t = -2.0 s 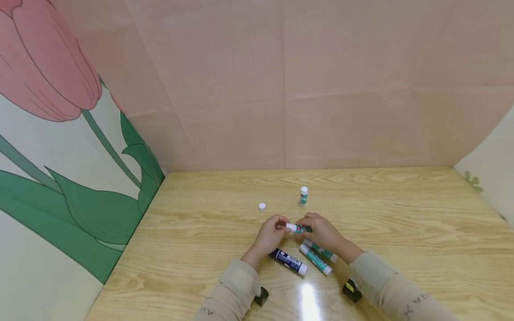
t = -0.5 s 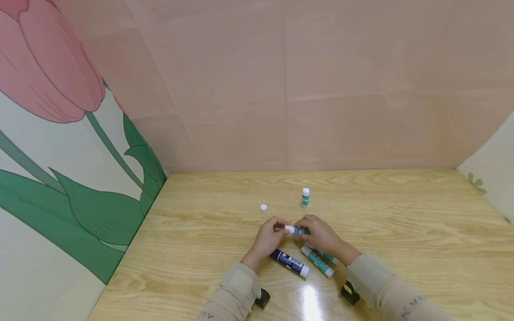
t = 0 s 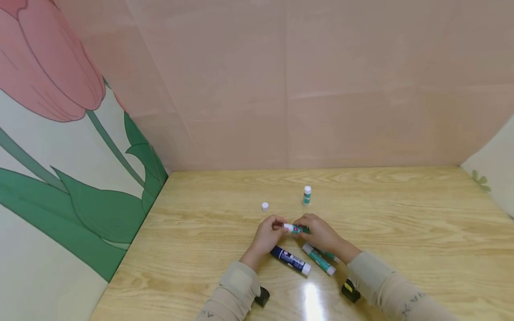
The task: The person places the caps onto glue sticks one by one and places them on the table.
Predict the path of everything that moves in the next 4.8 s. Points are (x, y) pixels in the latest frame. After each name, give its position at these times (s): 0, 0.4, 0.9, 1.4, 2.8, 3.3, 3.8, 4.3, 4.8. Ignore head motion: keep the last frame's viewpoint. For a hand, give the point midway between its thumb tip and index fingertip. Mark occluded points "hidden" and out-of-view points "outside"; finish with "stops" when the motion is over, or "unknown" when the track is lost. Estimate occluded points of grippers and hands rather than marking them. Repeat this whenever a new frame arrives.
green and white glue stick with red mark: (296, 229) (294, 230) (294, 231) (292, 235) stops
left hand: (300, 225) (298, 226) (297, 225) (294, 224) (294, 224) (295, 223) (294, 223) (291, 222) (290, 221)
right hand: (308, 230) (306, 231) (303, 232) (302, 234) (302, 239) (305, 231) (312, 221) (316, 216) (317, 213)

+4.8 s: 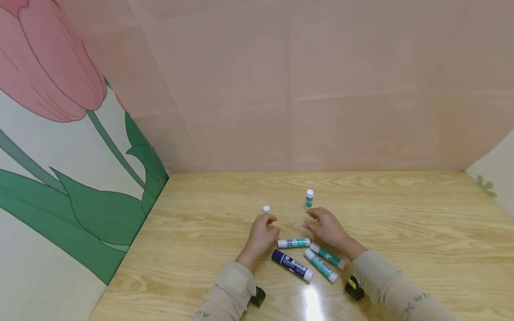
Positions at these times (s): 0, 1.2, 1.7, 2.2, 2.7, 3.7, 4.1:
left hand: (291, 224) (285, 217) (284, 214) stops
right hand: (319, 217) (324, 213) (326, 211) (327, 210) (328, 208) (328, 205) (327, 202)

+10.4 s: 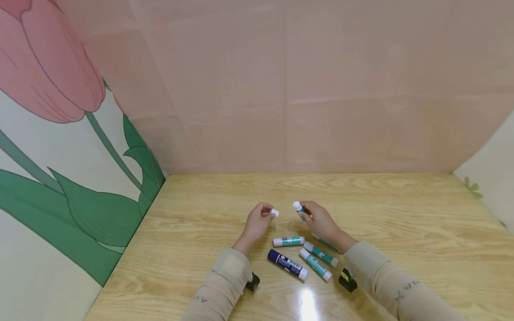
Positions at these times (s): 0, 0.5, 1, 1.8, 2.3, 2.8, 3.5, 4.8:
green and white glue stick: (302, 211) (301, 213) (299, 215) (298, 217) (298, 218) (296, 218) (294, 219) (293, 223)
white glue stick cap: (275, 212) (276, 212) (278, 212) (279, 213) (282, 213) (282, 213) (282, 214) (283, 218)
left hand: (287, 210) (288, 210) (291, 210) (292, 210) (293, 211) (294, 211) (294, 212) (295, 217)
right hand: (311, 210) (310, 212) (308, 215) (305, 216) (305, 217) (304, 217) (303, 219) (303, 223)

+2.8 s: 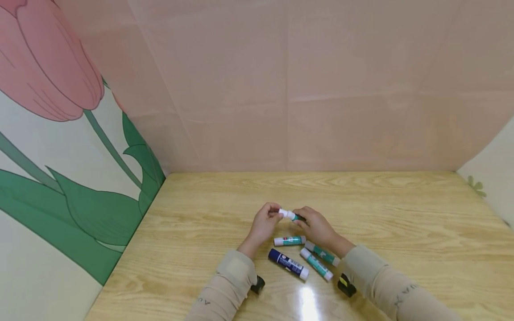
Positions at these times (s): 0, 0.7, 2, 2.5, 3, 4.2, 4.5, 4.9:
green and white glue stick: (298, 218) (296, 219) (295, 222) (294, 223) (293, 224) (292, 227) stops
white glue stick cap: (284, 212) (284, 213) (285, 218) (285, 219) (284, 220) (283, 224) (281, 226) (280, 228)
left hand: (295, 210) (295, 211) (297, 216) (297, 217) (296, 219) (293, 222) (289, 220) (288, 220)
right hand: (306, 217) (305, 218) (304, 222) (303, 222) (302, 224) (299, 227) stops

